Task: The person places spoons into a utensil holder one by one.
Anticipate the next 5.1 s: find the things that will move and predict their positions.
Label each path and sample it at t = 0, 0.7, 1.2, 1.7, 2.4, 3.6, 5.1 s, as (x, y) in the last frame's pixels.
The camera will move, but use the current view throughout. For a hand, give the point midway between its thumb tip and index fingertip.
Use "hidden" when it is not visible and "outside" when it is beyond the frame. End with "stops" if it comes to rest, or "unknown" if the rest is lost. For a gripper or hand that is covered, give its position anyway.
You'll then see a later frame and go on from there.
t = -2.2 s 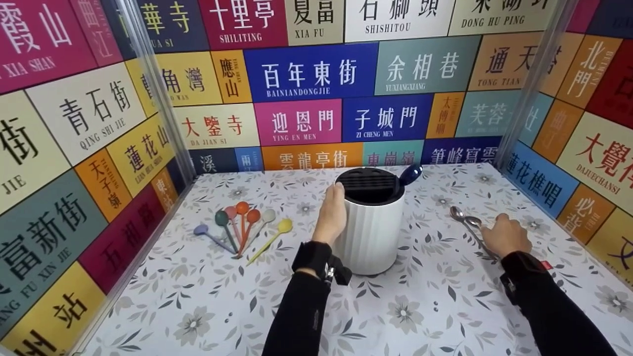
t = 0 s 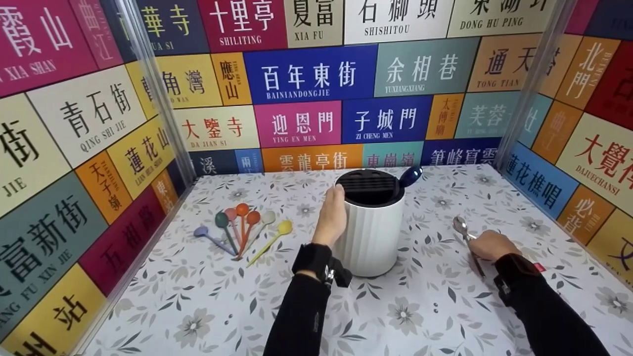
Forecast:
metal spoon: (477, 240) (449, 215) (435, 202) (434, 187) (429, 177) (415, 159) (412, 148)
right hand: (482, 242) (452, 218) (432, 205) (429, 192) (426, 176) (407, 160) (408, 133)

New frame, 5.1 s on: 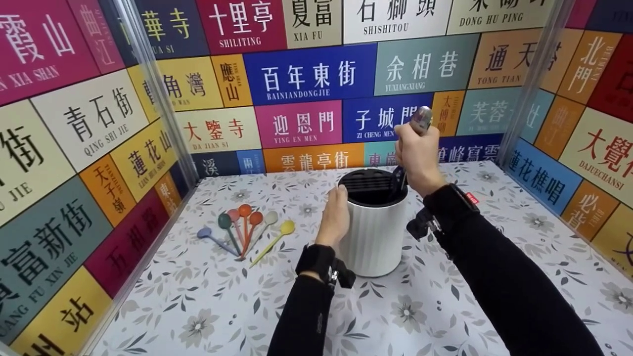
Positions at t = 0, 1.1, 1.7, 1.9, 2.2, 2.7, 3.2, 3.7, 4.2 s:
right hand: (408, 131) (404, 129) (425, 138) (434, 144) (444, 161) (460, 194) (470, 223) (478, 239) (477, 241)

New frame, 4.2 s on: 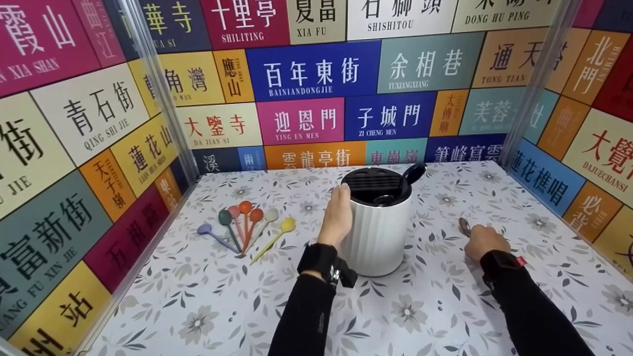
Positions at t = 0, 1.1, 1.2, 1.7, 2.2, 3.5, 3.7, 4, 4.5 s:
metal spoon: (475, 240) (463, 244) (463, 244) (459, 232) (447, 220) (436, 178) (438, 172) (438, 162) (439, 147)
right hand: (478, 242) (471, 248) (468, 248) (465, 242) (450, 224) (430, 177) (432, 171) (430, 162) (429, 146)

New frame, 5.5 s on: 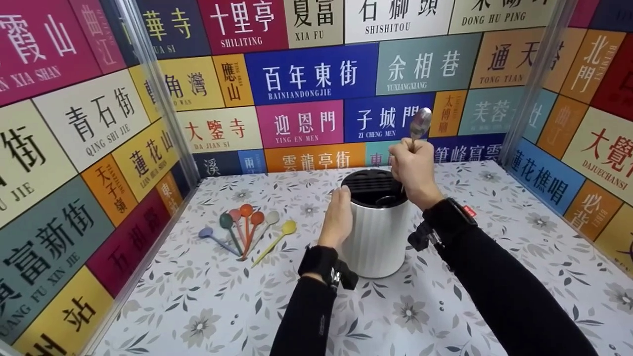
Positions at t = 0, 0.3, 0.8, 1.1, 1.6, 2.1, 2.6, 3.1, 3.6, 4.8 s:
left hand: (352, 181) (352, 182) (352, 182) (353, 183) (352, 182) (353, 182) (354, 183) (355, 184) (348, 181) (282, 232)
right hand: (406, 151) (405, 150) (403, 135) (412, 136) (432, 149) (407, 179) (401, 178) stops

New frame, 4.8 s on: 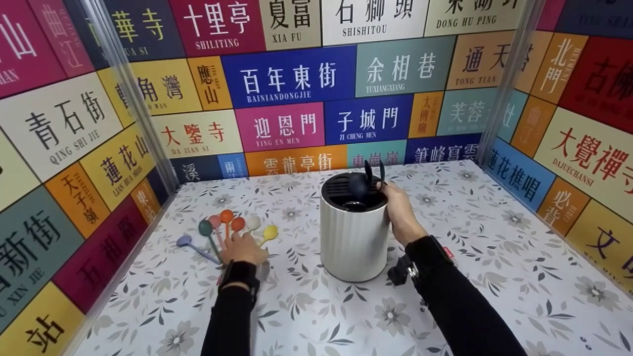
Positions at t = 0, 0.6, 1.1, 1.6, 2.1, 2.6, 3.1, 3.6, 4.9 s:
yellow plastic spoon: (260, 244) (258, 246) (258, 249) (260, 236) (272, 213) (280, 192) (292, 173) (301, 152) (336, 166)
left hand: (263, 238) (262, 246) (271, 251) (269, 237) (285, 217) (299, 195) (309, 178) (323, 157) (359, 159)

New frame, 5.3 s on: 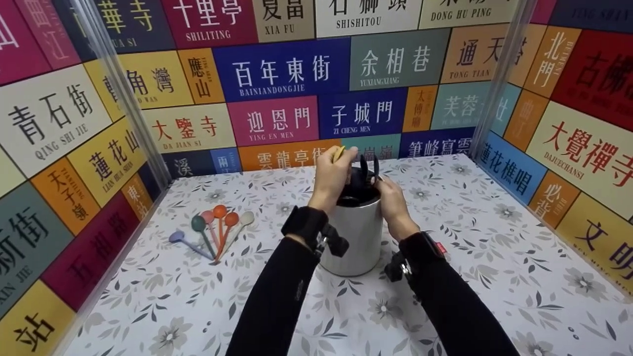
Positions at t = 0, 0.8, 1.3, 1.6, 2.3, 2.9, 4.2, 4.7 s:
yellow plastic spoon: (336, 161) (358, 196) stops
off-white plastic spoon: (234, 235) (234, 235) (234, 235) (234, 235) (234, 235) (234, 235) (249, 228) (244, 213)
left hand: (360, 151) (340, 139) (312, 151) (285, 166) (257, 215) (249, 239) (252, 232) (258, 219)

